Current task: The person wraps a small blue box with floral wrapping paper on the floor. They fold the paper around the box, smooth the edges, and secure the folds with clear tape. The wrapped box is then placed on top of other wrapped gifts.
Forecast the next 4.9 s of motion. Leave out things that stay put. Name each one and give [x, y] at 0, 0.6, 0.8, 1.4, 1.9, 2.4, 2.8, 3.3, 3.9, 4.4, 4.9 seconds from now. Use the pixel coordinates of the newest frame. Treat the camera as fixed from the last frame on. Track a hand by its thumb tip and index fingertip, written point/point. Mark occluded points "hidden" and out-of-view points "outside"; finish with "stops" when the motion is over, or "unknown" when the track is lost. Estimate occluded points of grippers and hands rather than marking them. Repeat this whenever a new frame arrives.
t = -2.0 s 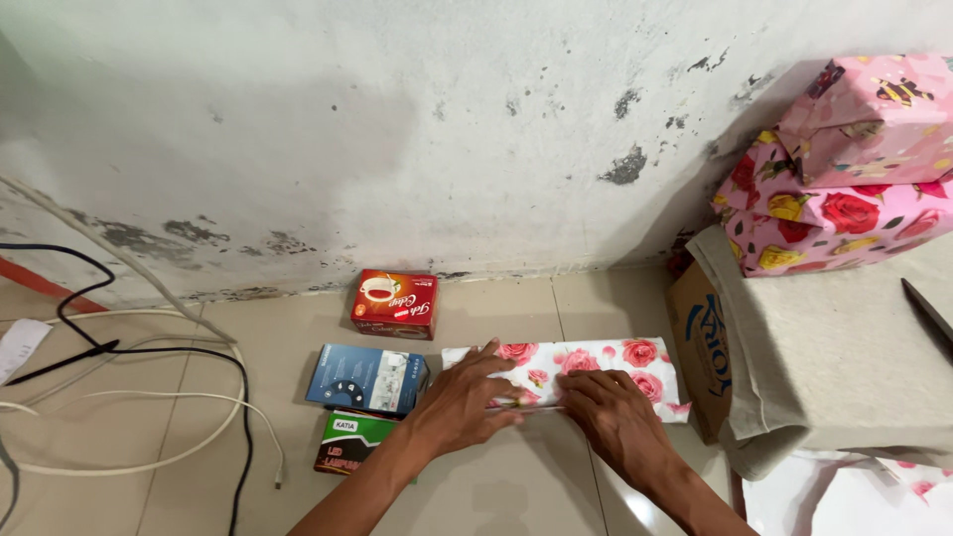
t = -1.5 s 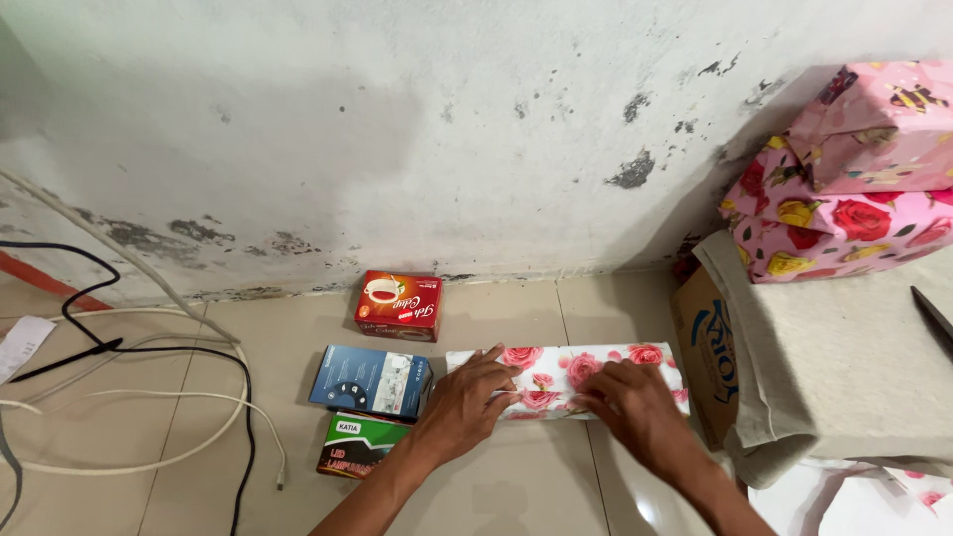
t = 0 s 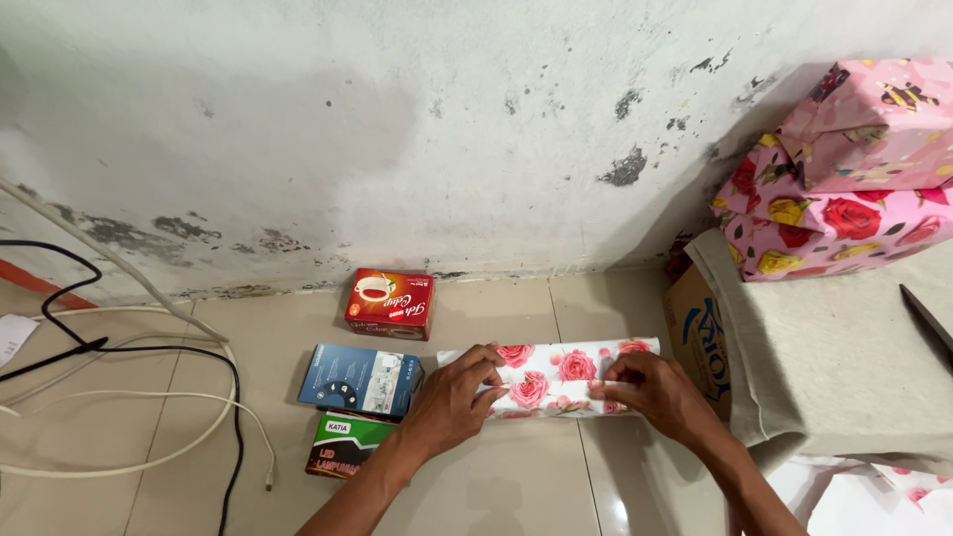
left hand: [501, 390]/[493, 381] [500, 392]/[493, 385] [502, 391]/[495, 385] [502, 391]/[498, 386] [499, 391]/[493, 384] [477, 384]/[462, 382] [452, 396]/[421, 366] [455, 388]/[431, 365] [540, 441]/[502, 349] [528, 425]/[507, 346] [531, 434]/[507, 342]
right hand: [598, 391]/[617, 395] [640, 365]/[645, 363] [652, 379]/[664, 377] [668, 382]/[671, 395] [619, 408]/[665, 378] [506, 434]/[519, 371] [504, 432]/[501, 376] [506, 432]/[501, 376] [532, 427]/[521, 372] [540, 427]/[557, 367] [547, 429]/[559, 368]

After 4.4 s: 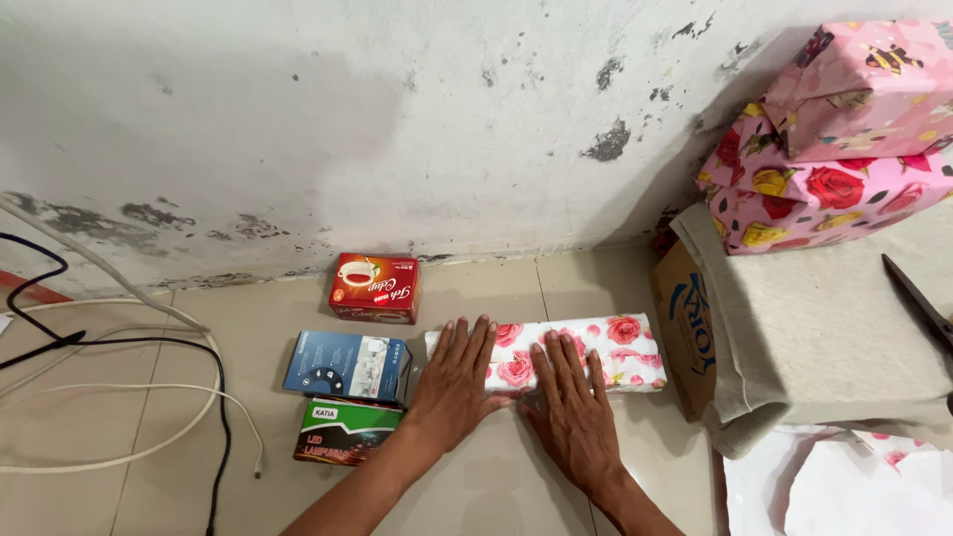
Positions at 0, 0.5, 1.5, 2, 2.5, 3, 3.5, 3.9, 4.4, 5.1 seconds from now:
box in white rose-patterned wrapping paper: [543, 356] [539, 358] [539, 361] [541, 361] [542, 362] [539, 359] [535, 374] [535, 375] [542, 377] [538, 364]
left hand: [511, 403]/[488, 325] [513, 412]/[489, 322] [517, 393]/[498, 380] [515, 396]/[495, 363] [511, 400]/[496, 387] [505, 393]/[492, 390] [507, 380]/[497, 350] [523, 389]/[504, 348] [522, 385]/[510, 348] [520, 417]/[509, 348]
right hand: [522, 405]/[538, 345] [529, 407]/[540, 346] [546, 401]/[544, 361] [539, 399]/[546, 362] [539, 384]/[545, 381] [535, 379]/[543, 379] [535, 390]/[542, 382] stops

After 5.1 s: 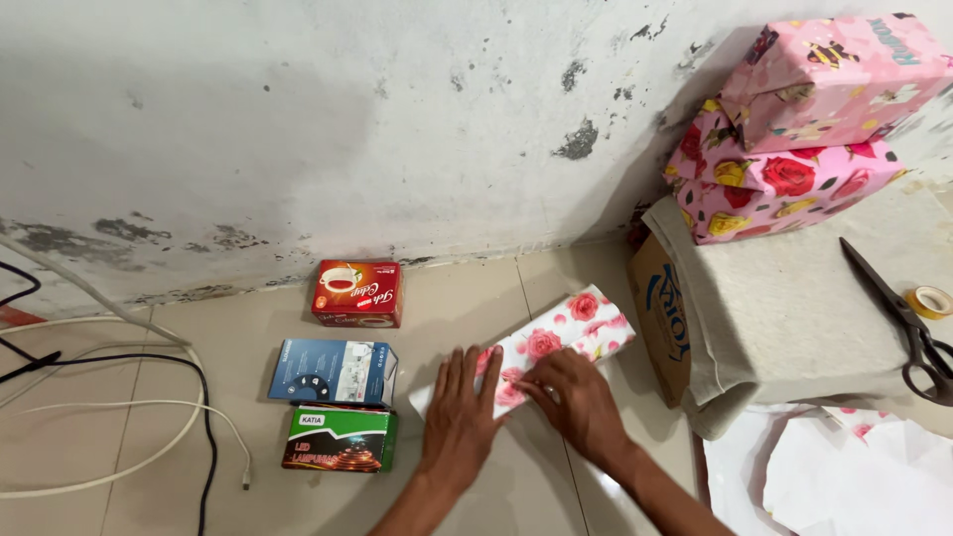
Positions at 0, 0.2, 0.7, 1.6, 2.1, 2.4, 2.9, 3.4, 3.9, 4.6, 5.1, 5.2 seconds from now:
left hand: [507, 415]/[493, 347] [497, 404]/[493, 338] [520, 401]/[515, 338] [510, 385]/[511, 357] [498, 400]/[502, 386] [497, 425]/[506, 394] [487, 418]/[500, 394] [485, 421]/[500, 396] [486, 430]/[501, 399] [483, 429]/[492, 398] [479, 432]/[492, 391] [477, 432]/[492, 390]
right hand: [522, 391]/[527, 377] [531, 416]/[517, 381] [540, 383]/[546, 367] [537, 381]/[553, 379] [537, 395]/[534, 387] [580, 387]/[575, 374] outside outside [875, 255]/[868, 251] [501, 381]/[512, 379] [498, 377]/[504, 371] [498, 377]/[506, 372]

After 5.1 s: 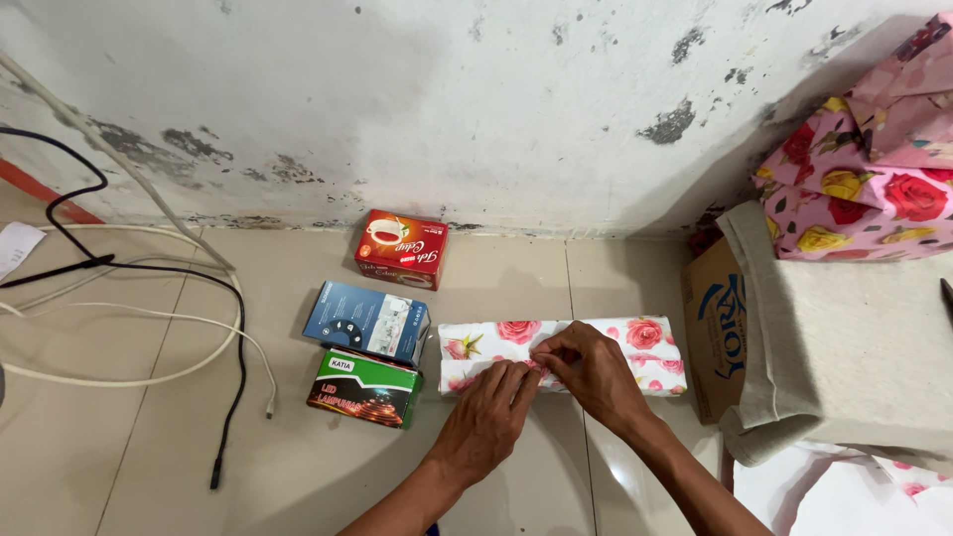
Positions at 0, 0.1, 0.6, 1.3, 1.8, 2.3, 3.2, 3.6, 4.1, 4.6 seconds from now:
box in white rose-patterned wrapping paper: [561, 357] [560, 356] [562, 356] [564, 362] [565, 354] [574, 357] [574, 361] [603, 361] [630, 367] [630, 367]
left hand: [509, 409]/[529, 370] [507, 409]/[529, 370] [509, 409]/[531, 369] [523, 412]/[524, 367] [515, 417]/[517, 369] [510, 415]/[505, 357] [576, 438]/[584, 375] [604, 424]/[623, 361] [781, 405]/[883, 372] [713, 395]/[776, 351]
right hand: [539, 357]/[544, 353] [538, 358]/[546, 354] [539, 355]/[554, 349] [558, 390]/[555, 362] [537, 403]/[554, 340] [566, 421]/[596, 361] outside outside outside outside

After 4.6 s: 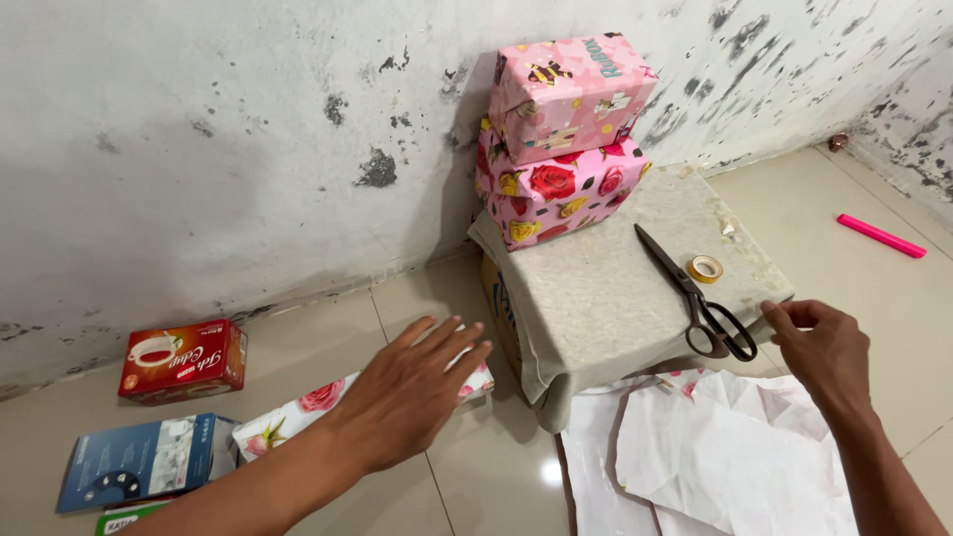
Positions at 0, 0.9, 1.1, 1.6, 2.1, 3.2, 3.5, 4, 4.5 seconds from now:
box in white rose-patterned wrapping paper: [353, 405] [366, 381] [361, 385] [371, 397] [361, 398] stops
crumpled piece of clear tape: hidden hidden hidden [749, 158] [608, 229] [655, 308] [662, 315] stops
left hand: [452, 397]/[483, 342] [417, 409]/[438, 349] [403, 416]/[419, 356] [348, 441]/[364, 388] [400, 388]/[402, 367] [433, 412]/[434, 413] [420, 416]/[420, 416] stops
right hand: [769, 309]/[778, 320] [721, 183]/[724, 181] [715, 173]/[725, 172] [750, 154]/[749, 159] [615, 222]/[606, 220] [656, 300]/[664, 281] [738, 266]/[747, 265] [754, 254]/[765, 265] [793, 245]/[785, 250]

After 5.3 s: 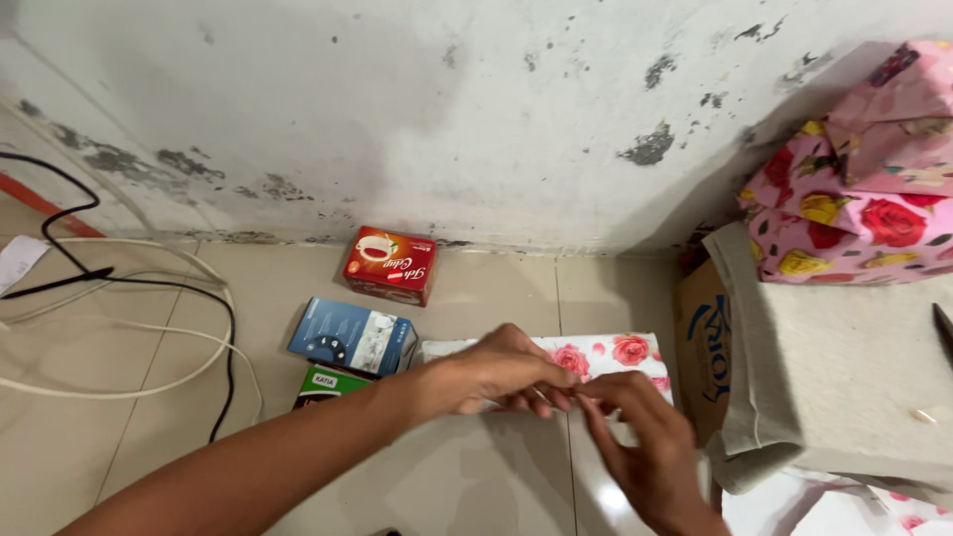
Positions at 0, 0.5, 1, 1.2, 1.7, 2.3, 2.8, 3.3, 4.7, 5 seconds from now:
left hand: [576, 379]/[571, 395] [489, 381]/[489, 370] [463, 390]/[453, 378] [468, 396]/[457, 382] [459, 393]/[457, 370] [451, 387]/[456, 380] [459, 381]/[450, 385] [460, 398]/[475, 377] [514, 445]/[525, 352] [515, 394]/[552, 330]
right hand: [583, 406]/[587, 388] [501, 404]/[504, 395] [499, 395]/[504, 389] [498, 402]/[498, 390] [496, 408]/[493, 387] [494, 405]/[491, 386] [488, 405]/[485, 383] [495, 408]/[484, 388] [585, 401]/[602, 360] [590, 396]/[600, 379]

